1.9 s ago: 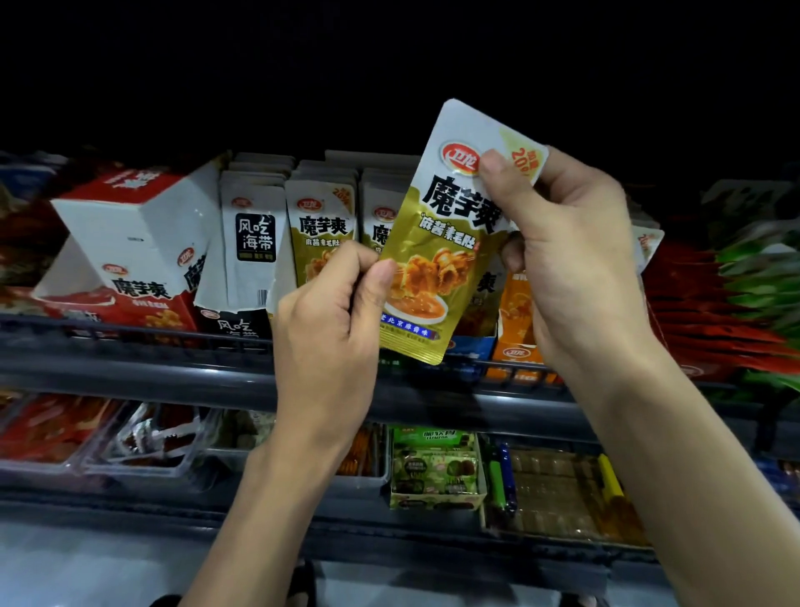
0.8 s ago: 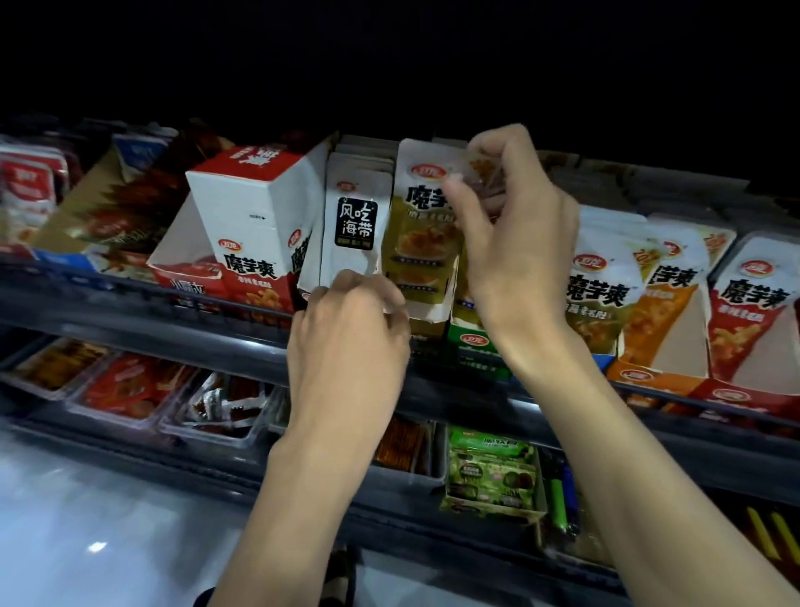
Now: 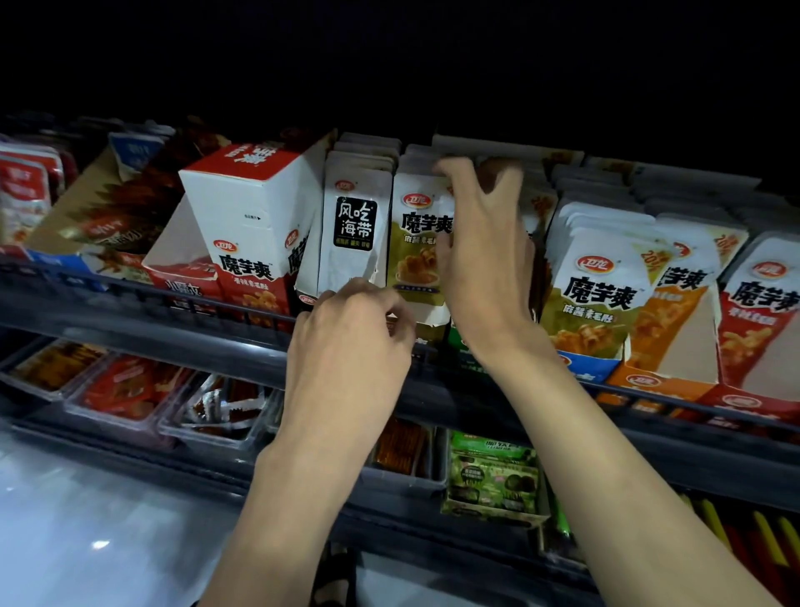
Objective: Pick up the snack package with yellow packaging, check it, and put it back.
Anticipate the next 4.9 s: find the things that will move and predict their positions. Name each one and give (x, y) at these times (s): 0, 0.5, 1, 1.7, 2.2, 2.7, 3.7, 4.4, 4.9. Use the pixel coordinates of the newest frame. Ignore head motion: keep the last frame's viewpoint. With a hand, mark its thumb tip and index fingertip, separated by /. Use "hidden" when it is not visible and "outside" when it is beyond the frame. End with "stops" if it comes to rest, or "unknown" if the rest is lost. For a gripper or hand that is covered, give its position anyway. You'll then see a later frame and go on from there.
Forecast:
yellow konjac snack packet: (478, 291) (478, 291) (478, 291) (478, 291) (478, 291) (478, 291) (505, 266) (632, 249) (632, 248)
left hand: (404, 310)/(410, 311) (405, 307)/(409, 311) (416, 309)/(423, 308) (452, 307)/(453, 302) (442, 308)/(450, 315) (448, 307)/(449, 306) (458, 321)/(468, 327) (553, 276)/(552, 311) (556, 282)/(551, 320)
right hand: (456, 229)/(446, 166) (435, 243)/(426, 219) (477, 189)/(469, 150) (440, 204)/(445, 182) (450, 202)/(459, 189) (473, 195)/(478, 127) (518, 218)/(534, 204) (687, 171)/(657, 184) (682, 167)/(650, 182)

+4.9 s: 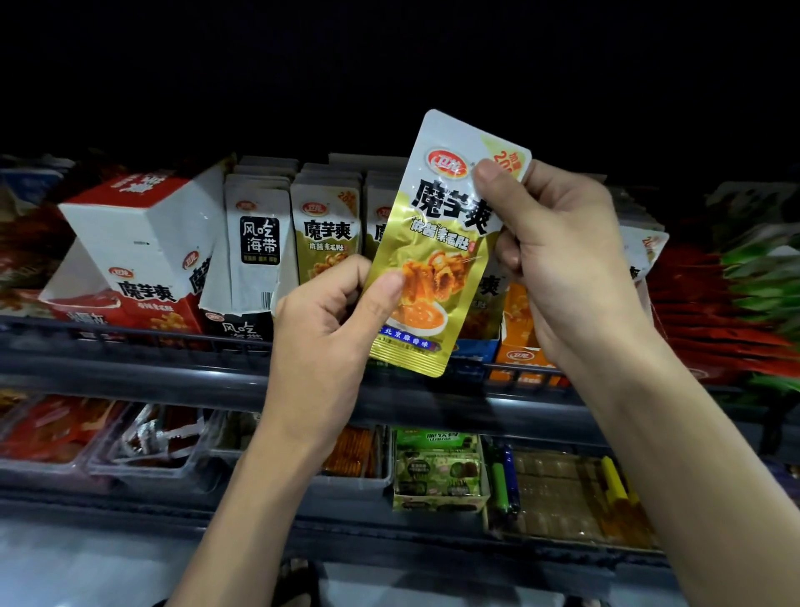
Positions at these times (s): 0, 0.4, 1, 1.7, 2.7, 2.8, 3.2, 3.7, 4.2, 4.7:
yellow konjac snack packet: (442, 243) (433, 259) (385, 232) (303, 254) (317, 252) stops
yellow konjac snack packet: (379, 233) (379, 233) (379, 233) (379, 233) (379, 233) (379, 233) (379, 265) (393, 195) (506, 257) (484, 262)
left hand: (399, 276)/(407, 310) (418, 306)/(435, 316) (360, 275)/(364, 304) (306, 310)/(309, 313) (349, 312)/(347, 306) (362, 315)/(360, 305) (372, 313)/(368, 305) (369, 270)/(337, 234) (450, 305)/(440, 355) (425, 299)/(409, 351)
right hand: (487, 174)/(467, 187) (456, 170)/(439, 185) (415, 161)/(404, 165) (329, 208)/(331, 204) (422, 214)/(430, 181) (421, 228)/(429, 196) (423, 236)/(422, 213) (448, 143)/(446, 151) (526, 158)/(496, 181) (517, 172)/(483, 191)

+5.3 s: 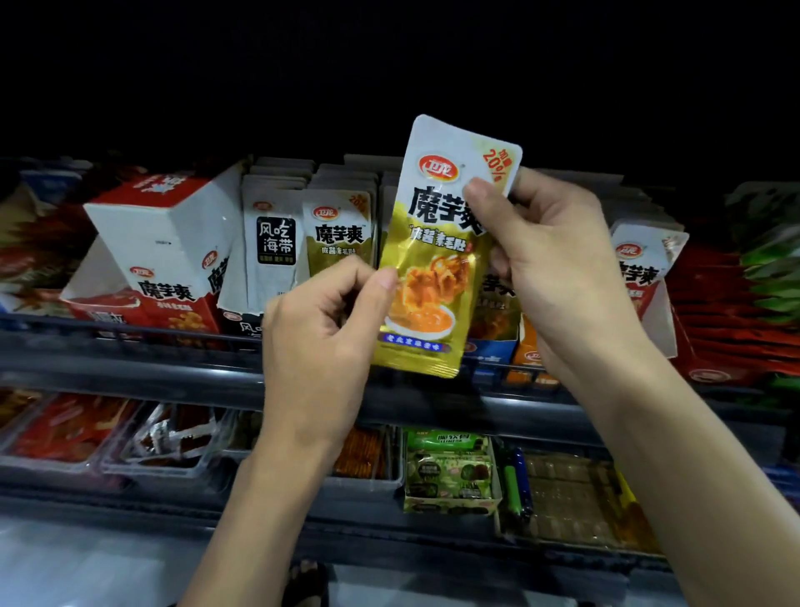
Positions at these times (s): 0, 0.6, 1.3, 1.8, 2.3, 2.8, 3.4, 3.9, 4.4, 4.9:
yellow konjac snack packet: (442, 247) (342, 209) (331, 262) (336, 254) stops
yellow konjac snack packet: (386, 238) (386, 238) (386, 238) (386, 238) (386, 238) (386, 238) (420, 212) (483, 265) (458, 269) (413, 249)
left hand: (387, 273)/(383, 325) (305, 302)/(319, 304) (314, 309)/(327, 306) (315, 310)/(331, 308) (324, 307)/(337, 307) (386, 326)/(384, 306) (379, 294)/(362, 265) (438, 290)/(418, 345) (410, 290)/(398, 341) (358, 264)/(375, 295)
right hand: (479, 187)/(452, 186) (378, 185)/(370, 180) (365, 254)/(358, 193) (353, 265)/(355, 223) (372, 222)/(378, 181) (423, 224)/(434, 192) (473, 161)/(473, 182) (524, 123)/(519, 187) (501, 132)/(495, 194) (440, 180)/(430, 184)

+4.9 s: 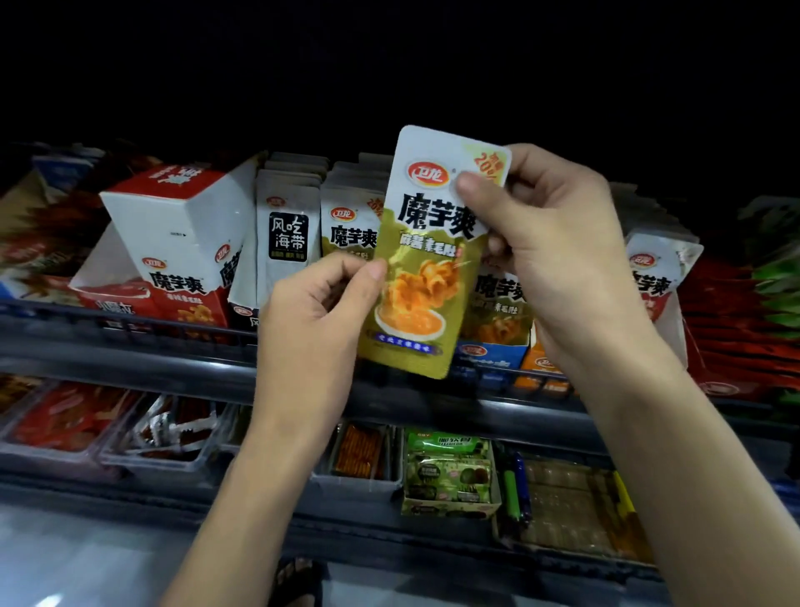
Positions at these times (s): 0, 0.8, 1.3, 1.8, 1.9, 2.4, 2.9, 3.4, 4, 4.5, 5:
yellow konjac snack packet: (434, 252) (342, 250) (338, 254) (350, 256) (350, 256) (350, 256) (350, 256) (350, 256) (350, 256) (350, 256) hidden
yellow konjac snack packet: (409, 246) (409, 246) (409, 246) (409, 246) (409, 246) (418, 254) (455, 239) (475, 257) (458, 254) (384, 192) (346, 264)
left hand: (377, 264)/(392, 296) (329, 308)/(339, 308) (336, 309)/(337, 307) (383, 327)/(378, 306) (388, 329)/(380, 304) (391, 314)/(376, 283) (406, 268)/(431, 286) (437, 280)/(451, 307) (420, 272)/(443, 299) (300, 269)/(308, 259) (328, 313)/(338, 315)
right hand: (463, 183)/(452, 186) (363, 210)/(369, 202) (370, 259)/(357, 204) (449, 219)/(462, 200) (445, 225)/(459, 204) (448, 208)/(457, 205) (488, 168)/(484, 158) (505, 182)/(498, 163) (489, 185)/(477, 170) (414, 180)/(414, 170) (367, 261)/(360, 205)

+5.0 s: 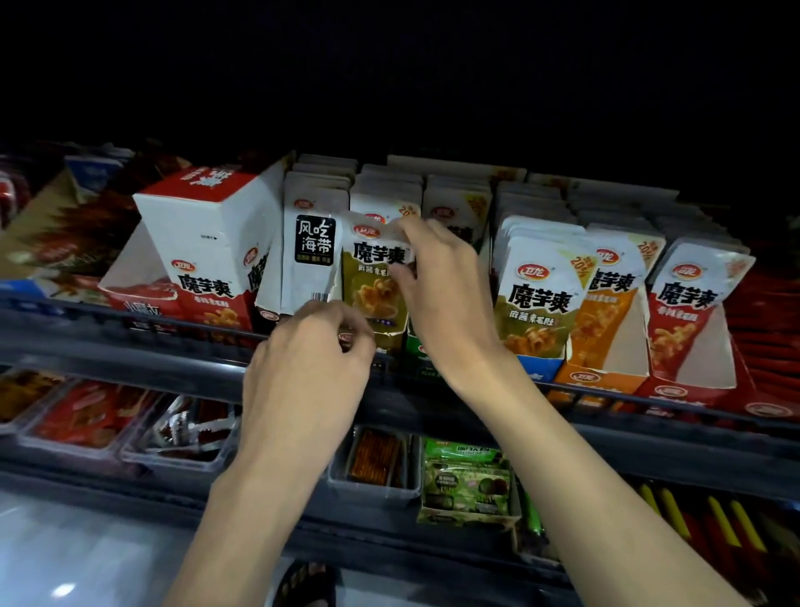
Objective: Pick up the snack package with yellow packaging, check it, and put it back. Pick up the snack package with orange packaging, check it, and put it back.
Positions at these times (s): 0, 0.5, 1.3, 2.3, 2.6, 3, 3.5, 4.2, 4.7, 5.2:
yellow konjac snack packet: (541, 309) (541, 309) (541, 309) (540, 314) (573, 285) (602, 279) (595, 282) (476, 219) (375, 267) (378, 266)
left hand: (358, 321)/(368, 323) (370, 324)/(375, 324) (446, 308)/(447, 293) (515, 329)/(501, 289) (527, 318)/(505, 286) (563, 314)/(546, 355) (559, 320)/(541, 363) (379, 264)/(379, 274) (356, 311)/(362, 314) (372, 312)/(369, 313)
right hand: (396, 266)/(391, 209) (414, 275)/(379, 202) (577, 225)/(554, 205) (578, 290)/(571, 302) (637, 254)/(631, 265) (671, 222)/(659, 250) (662, 224)/(648, 248) (500, 206)/(502, 192) (386, 250)/(395, 229) (399, 269)/(417, 198)

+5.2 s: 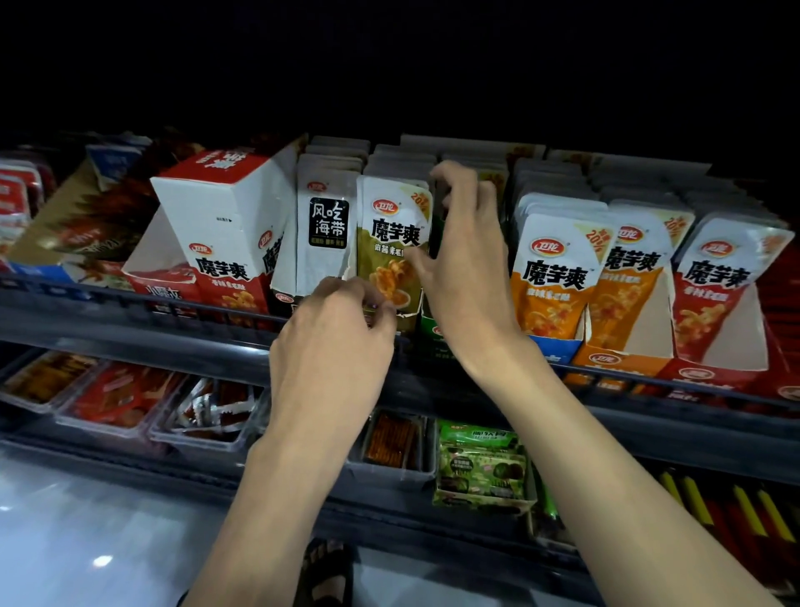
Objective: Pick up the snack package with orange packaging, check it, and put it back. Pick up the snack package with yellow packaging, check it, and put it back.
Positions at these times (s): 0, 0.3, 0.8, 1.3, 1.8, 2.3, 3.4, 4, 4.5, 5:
orange konjac snack packet: (556, 283) (556, 283) (556, 283) (602, 302) (725, 233) (769, 259) (642, 279) (627, 281) stops
yellow konjac snack packet: hidden hidden hidden hidden (630, 270) (630, 270) (630, 270) (630, 270) (630, 270) (628, 292)
left hand: (385, 293)/(382, 294) (426, 283)/(425, 274) (525, 301)/(503, 246) (534, 299)/(524, 273) (587, 289)/(585, 315) (684, 335)/(657, 330) (605, 348)/(601, 341) (601, 346)/(601, 335) (530, 288)/(525, 257) (530, 294)/(512, 258)
right hand: (412, 251)/(430, 176) (477, 215)/(481, 178) (586, 271)/(591, 219) (585, 268)/(593, 243) (703, 188)/(687, 187) (753, 205)/(725, 207) (646, 252)/(666, 222) (641, 277)/(675, 211) (598, 258)/(617, 198) (585, 264)/(590, 257)

